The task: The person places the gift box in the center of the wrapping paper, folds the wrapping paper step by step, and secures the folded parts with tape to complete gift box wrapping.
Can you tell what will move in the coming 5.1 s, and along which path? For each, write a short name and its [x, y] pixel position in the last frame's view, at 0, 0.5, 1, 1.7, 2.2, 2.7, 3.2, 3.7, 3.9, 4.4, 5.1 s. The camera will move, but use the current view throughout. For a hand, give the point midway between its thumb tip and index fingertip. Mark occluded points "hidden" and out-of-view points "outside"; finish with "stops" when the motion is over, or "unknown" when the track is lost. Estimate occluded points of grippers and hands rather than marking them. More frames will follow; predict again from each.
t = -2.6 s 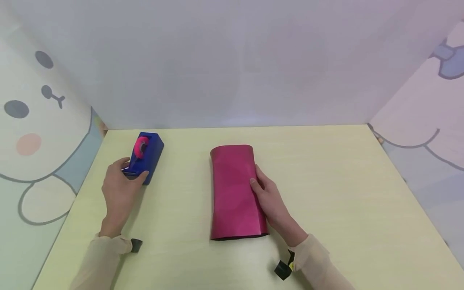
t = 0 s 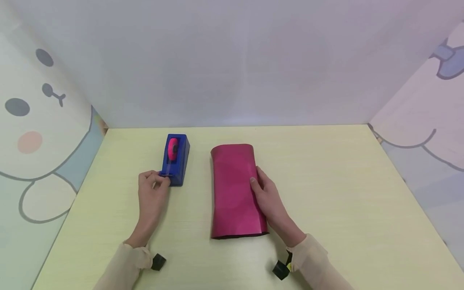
strip of clear tape: hidden hidden [212, 179] [240, 182] [240, 182] [250, 180] [252, 176] [252, 180] stops
left hand: [164, 184] [167, 190] [210, 192] [239, 196] [239, 196] [241, 194] [242, 199] [243, 192] stops
right hand: [253, 173] [254, 173] [256, 174] [259, 168] [240, 188] [256, 178] [258, 177] [257, 183] stops

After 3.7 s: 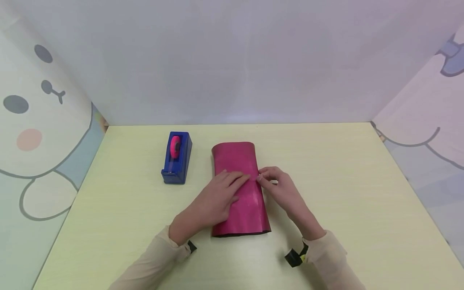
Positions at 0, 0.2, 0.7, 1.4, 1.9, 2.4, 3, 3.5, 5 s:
left hand: [244, 191] [244, 191] [243, 190] [245, 192] [245, 191] [245, 190] [239, 197] [241, 194] [234, 191]
right hand: [259, 182] [259, 182] [260, 182] [261, 183] [269, 182] [260, 183] [261, 186] [248, 201] [246, 194]

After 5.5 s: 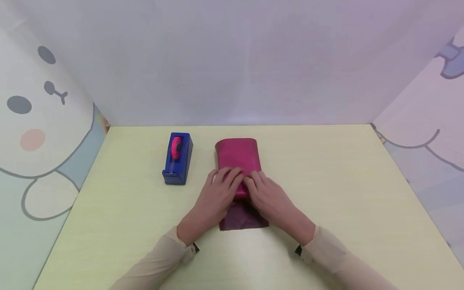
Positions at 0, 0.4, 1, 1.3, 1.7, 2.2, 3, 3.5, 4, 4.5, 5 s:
left hand: [236, 190] [239, 190] [241, 191] [239, 193] [235, 194] [234, 195] [240, 193] [249, 191] stops
right hand: [248, 187] [248, 188] [245, 194] [247, 193] [247, 192] [249, 190] [261, 189] [265, 200] [266, 215] [265, 206] [266, 206]

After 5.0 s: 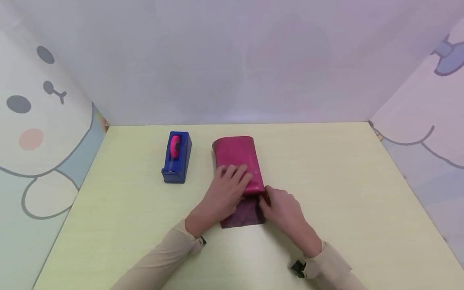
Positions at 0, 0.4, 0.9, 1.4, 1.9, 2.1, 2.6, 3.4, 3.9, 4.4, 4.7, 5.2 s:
right hand: [264, 203] [265, 208] [260, 216] [256, 209] [258, 213] [268, 217] [260, 212] [253, 206] [250, 213] [251, 212] [253, 216] [255, 218]

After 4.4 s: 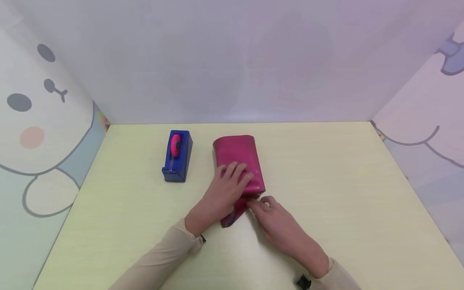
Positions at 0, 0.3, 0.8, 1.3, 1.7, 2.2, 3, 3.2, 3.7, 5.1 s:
left hand: [244, 191] [246, 190] [248, 189] [247, 192] [217, 193] [219, 205] [226, 211] [228, 209] [231, 203] [237, 232]

